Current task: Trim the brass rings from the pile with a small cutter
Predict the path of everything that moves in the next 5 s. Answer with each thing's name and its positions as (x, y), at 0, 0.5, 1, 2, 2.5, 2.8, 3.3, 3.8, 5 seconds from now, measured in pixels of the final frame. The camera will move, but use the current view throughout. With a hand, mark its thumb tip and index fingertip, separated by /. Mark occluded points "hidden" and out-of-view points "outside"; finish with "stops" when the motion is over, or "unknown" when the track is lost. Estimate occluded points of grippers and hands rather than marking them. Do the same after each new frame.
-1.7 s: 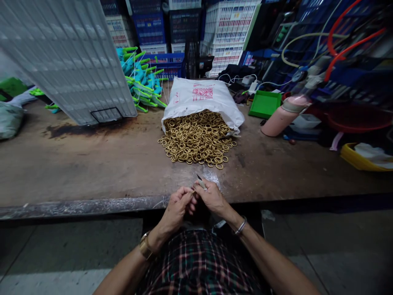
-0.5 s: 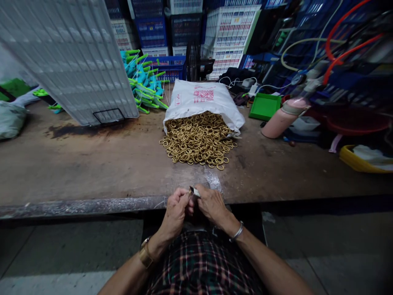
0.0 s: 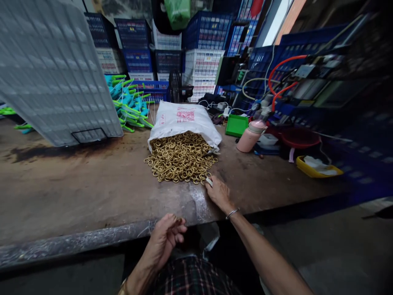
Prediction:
small cutter with white handle: (209, 181) (201, 191) (187, 202) (182, 212) (180, 214) (200, 182) (204, 168) (193, 192) (183, 193)
handful of brass rings: hidden hidden hidden hidden hidden (172, 231) (167, 233) (170, 222) hidden
brass ring: hidden (192, 195) (179, 216) (174, 215) (174, 214) (176, 216) hidden hidden hidden
brass ring: hidden hidden hidden hidden hidden hidden hidden (185, 194) (173, 203)
left hand: (176, 215)/(179, 220) (176, 210)/(177, 214) (178, 217)/(181, 218) (172, 213)/(174, 222) (172, 213)/(173, 224) (173, 213)/(181, 224) (173, 214)/(175, 216) (175, 201)/(175, 204) (174, 201)/(175, 203)
right hand: (208, 183)/(209, 182) (196, 192)/(196, 193) (180, 211)/(180, 212) (182, 214)/(180, 219) (183, 218)/(178, 215) (199, 184)/(197, 182) (203, 169)/(202, 170) (188, 192)/(187, 197) (177, 198)/(178, 208)

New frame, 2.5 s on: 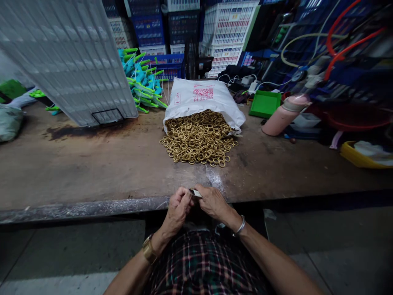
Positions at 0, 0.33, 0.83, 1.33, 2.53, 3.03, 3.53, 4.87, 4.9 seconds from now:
small cutter with white handle: (196, 193) (217, 164) (222, 150) (209, 174) (200, 175) (198, 176) (194, 185) (196, 177) (197, 177)
handful of brass rings: hidden (190, 208) (185, 210) (188, 200) hidden hidden hidden hidden hidden
brass ring: hidden hidden hidden (201, 175) (190, 183) (190, 184) (188, 185) stops
left hand: (190, 192)/(190, 202) (191, 192)/(198, 203) (190, 193)/(191, 195) (192, 182)/(192, 184) (190, 181)/(192, 183) (190, 182)/(191, 189) (189, 182)/(189, 187) (182, 182)/(185, 188) (183, 182)/(184, 188)
right hand: (199, 197)/(193, 195) (217, 167)/(214, 165) (220, 151)/(219, 153) (204, 174)/(203, 179) (193, 179)/(194, 188) (192, 180)/(193, 186) (199, 191)/(193, 189) (188, 182)/(187, 187) (188, 181)/(187, 186)

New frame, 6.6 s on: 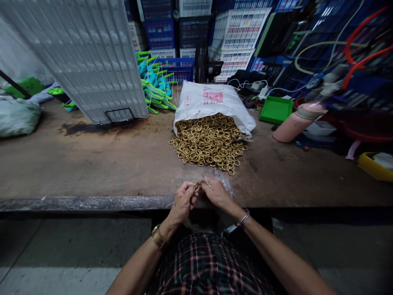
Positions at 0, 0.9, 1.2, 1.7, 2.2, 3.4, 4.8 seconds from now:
small cutter with white handle: (207, 183) (200, 186) (231, 172) (235, 170) (208, 184) (203, 188) (220, 160)
handful of brass rings: (196, 189) (196, 191) (192, 195) (193, 197) (191, 199) hidden (191, 201)
right hand: (202, 184)/(202, 190) (205, 190)/(201, 188) (230, 175)/(229, 173) (235, 173)/(233, 172) (204, 184)/(201, 182) (203, 189)/(201, 193) (220, 160)/(217, 161)

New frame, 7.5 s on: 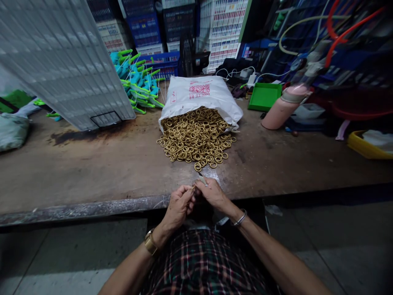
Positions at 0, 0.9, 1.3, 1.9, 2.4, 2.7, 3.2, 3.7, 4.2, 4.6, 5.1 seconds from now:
small cutter with white handle: (203, 179) (198, 181) (198, 168) (197, 168) (202, 168) (199, 171) (195, 175) (196, 173) (192, 183) stops
brass ring: hidden hidden hidden hidden (196, 177) (192, 183) (188, 183) (189, 183) (186, 184) stops
left hand: (194, 189)/(194, 193) (196, 192)/(195, 197) (188, 186)/(191, 193) (186, 186)/(186, 189) (189, 184)/(190, 179) (191, 185)/(193, 181) (190, 185)/(192, 186) (189, 183)/(191, 188) (187, 183)/(187, 186) (187, 183)/(186, 188) (184, 183)/(185, 189)
right hand: (197, 181)/(198, 190) (203, 186)/(200, 184) (198, 170)/(199, 167) (199, 170)/(198, 167) (195, 174)/(197, 176) (190, 179)/(194, 179) (189, 178)/(193, 184) (191, 176)/(193, 184) (196, 188)/(192, 187) stops

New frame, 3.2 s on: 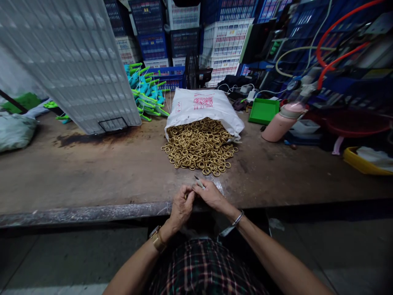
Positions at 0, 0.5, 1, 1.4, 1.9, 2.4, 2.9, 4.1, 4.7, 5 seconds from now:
small cutter with white handle: (200, 182) (200, 180) (196, 190) (195, 192) (194, 191) (197, 181) stops
left hand: (195, 191)/(197, 193) (195, 190)/(196, 195) (193, 189)/(192, 193) (193, 190)/(191, 195) (190, 189)/(190, 196) (183, 186)/(186, 193) (184, 188)/(185, 194) (190, 190)/(190, 191) (190, 192)/(190, 195) (187, 191)/(188, 196)
right hand: (194, 185)/(198, 191) (196, 183)/(198, 191) (200, 195)/(196, 194) (200, 196)/(195, 196) (198, 196)/(195, 194) (192, 185)/(193, 195) (191, 188)/(192, 195) (191, 187)/(193, 189) (192, 189)/(193, 193) (194, 189)/(194, 193)

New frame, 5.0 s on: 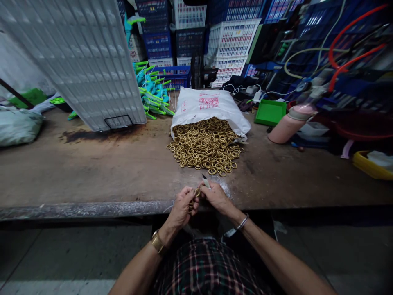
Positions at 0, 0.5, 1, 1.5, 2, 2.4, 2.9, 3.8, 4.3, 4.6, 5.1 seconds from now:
small cutter with white handle: (206, 181) (201, 193) (200, 193) (199, 193) (198, 194) (203, 184) (206, 167) (213, 175) (211, 174) stops
handful of brass rings: (191, 206) (191, 204) hidden hidden hidden (195, 203) (184, 201) (191, 191) (191, 186) (191, 188) (192, 190)
brass ring: hidden hidden hidden hidden hidden hidden hidden (201, 176) (201, 184) (200, 187) (200, 191)
left hand: (195, 189)/(195, 194) (194, 189)/(194, 194) (195, 191)/(194, 198) (192, 192)/(191, 197) (192, 193)/(191, 199) (193, 195)/(191, 203) (185, 187)/(187, 191) (192, 176)/(195, 178) (201, 178)/(200, 183) (202, 181)/(201, 186) (201, 182)/(202, 189)
right hand: (201, 188)/(201, 192) (204, 197)/(199, 198) (204, 196)/(199, 195) (204, 197)/(198, 195) (203, 199)/(197, 198) (207, 188)/(204, 187) (208, 168)/(208, 168) (204, 175)/(203, 178) (204, 176)/(205, 185) stops

